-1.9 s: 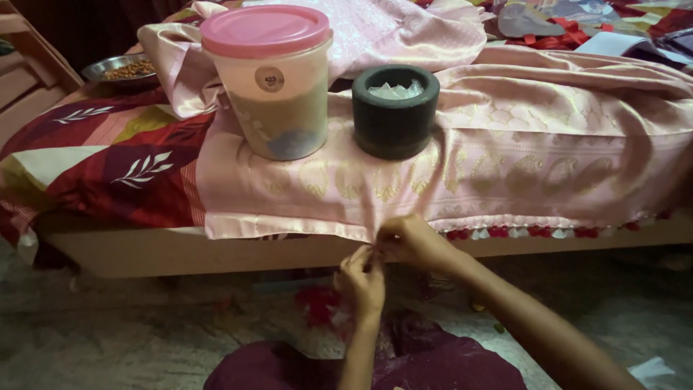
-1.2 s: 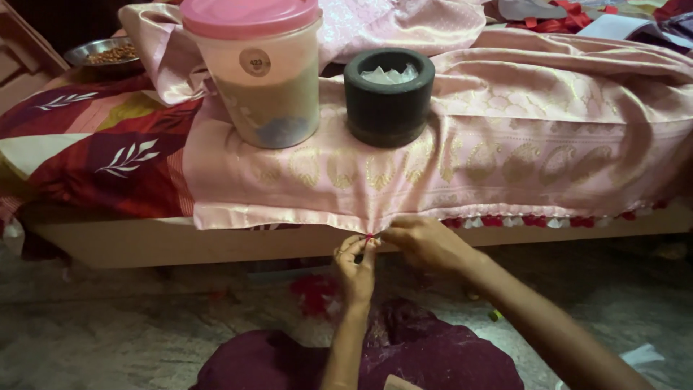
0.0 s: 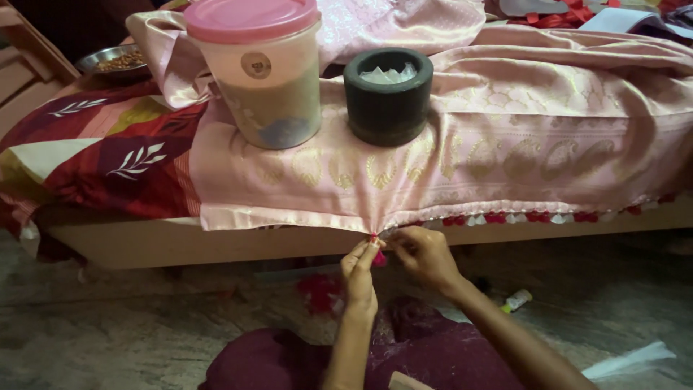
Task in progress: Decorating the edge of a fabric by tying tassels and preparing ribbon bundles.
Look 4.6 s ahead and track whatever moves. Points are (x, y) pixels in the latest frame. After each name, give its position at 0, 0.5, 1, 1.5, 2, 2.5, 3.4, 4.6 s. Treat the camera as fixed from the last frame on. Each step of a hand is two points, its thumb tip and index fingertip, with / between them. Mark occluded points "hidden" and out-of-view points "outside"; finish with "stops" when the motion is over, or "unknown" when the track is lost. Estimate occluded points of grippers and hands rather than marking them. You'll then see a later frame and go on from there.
red thread tassel: (377, 251) (377, 250) (373, 244) (375, 240) (375, 248) (375, 245) (373, 245) (368, 238)
right hand: (393, 244)/(390, 237) (387, 241)/(381, 232) (404, 251)/(395, 248) (390, 243)/(383, 231) (432, 252)/(426, 246) (410, 247)/(408, 234) (426, 241)/(420, 236) unknown

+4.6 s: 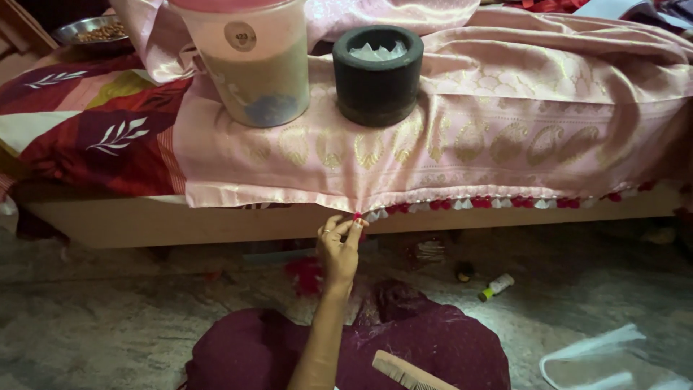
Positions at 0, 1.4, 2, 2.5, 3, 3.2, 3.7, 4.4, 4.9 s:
red thread tassel: (358, 222) (362, 215) (360, 217) (366, 219) (374, 228) (370, 214) (369, 211) (366, 226) (369, 216)
left hand: (359, 223)/(364, 225) (365, 220)/(368, 218) (362, 225)/(361, 223) (355, 214)/(362, 217) (373, 217)/(376, 223) (371, 213)/(371, 212) (371, 211)/(372, 214) (366, 216)/(374, 221) (366, 221)/(366, 219)

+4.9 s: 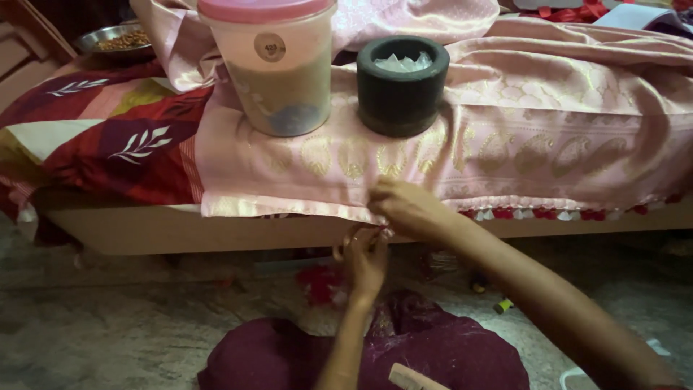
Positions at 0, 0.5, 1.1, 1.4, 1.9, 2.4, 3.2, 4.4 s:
red thread tassel: (386, 232) (382, 232) (378, 233) (379, 234) (379, 235) (380, 234) (385, 250) (394, 240)
right hand: (379, 213)/(377, 212) (370, 226)/(365, 221) (406, 240)/(399, 232) (367, 219)/(364, 218) (391, 237)/(384, 232) (405, 231)/(390, 229) (394, 243)/(387, 233) (396, 228)/(389, 228)

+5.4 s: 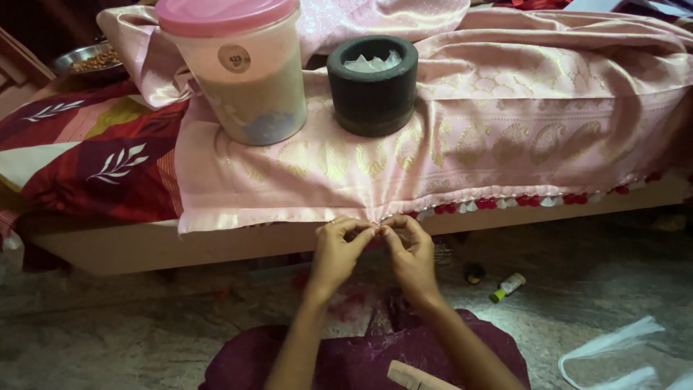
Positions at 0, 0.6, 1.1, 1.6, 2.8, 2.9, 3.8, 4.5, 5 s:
left hand: (371, 231)/(372, 226) (370, 229)/(370, 229) (360, 225)/(360, 229) (360, 226)/(363, 224) (353, 222)/(355, 225) stops
right hand: (383, 230)/(381, 227) (381, 236)/(379, 226) (381, 236)/(380, 239) (387, 244)/(383, 254) (383, 222)/(381, 223) (384, 218)/(379, 220) (382, 221)/(376, 221) (387, 224)/(382, 223) (390, 224)/(385, 224)

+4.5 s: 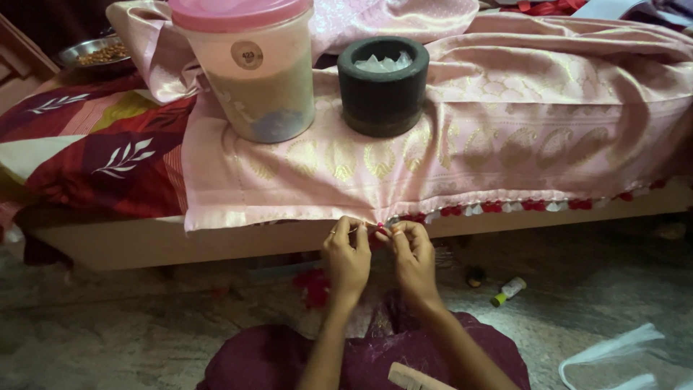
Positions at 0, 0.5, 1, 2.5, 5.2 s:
red thread tassel: (379, 234) (382, 234) (387, 235) (394, 238) (376, 234)
left hand: (360, 226)/(362, 228) (365, 226)/(366, 230) (382, 226)/(381, 220) (380, 220)/(397, 228) (368, 235)/(368, 234)
right hand: (398, 228)/(392, 228) (400, 229)/(395, 228) (396, 223)/(395, 219) (409, 218)/(406, 216) (489, 385)/(488, 364)

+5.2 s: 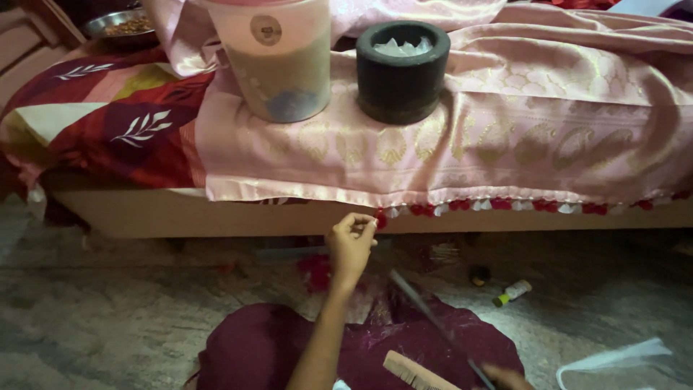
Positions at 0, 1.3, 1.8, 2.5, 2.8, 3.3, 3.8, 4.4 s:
large black-handled scissors: (446, 334) (448, 287) (466, 283) (482, 252) (481, 245) (486, 244) (488, 261) (494, 273)
left hand: (373, 220)/(373, 220) (375, 222)/(378, 221) (376, 211)/(357, 208) (386, 225)/(394, 223) (385, 232)/(394, 234) (375, 233)/(363, 225) (391, 213)/(396, 214) (370, 209)/(370, 212)
right hand: (482, 378)/(483, 358) (468, 319)/(468, 326) (487, 322)/(487, 322) (506, 292)/(523, 281) (505, 285)/(510, 255) (512, 284)/(509, 243) (519, 305)/(521, 272) (521, 320)/(521, 279)

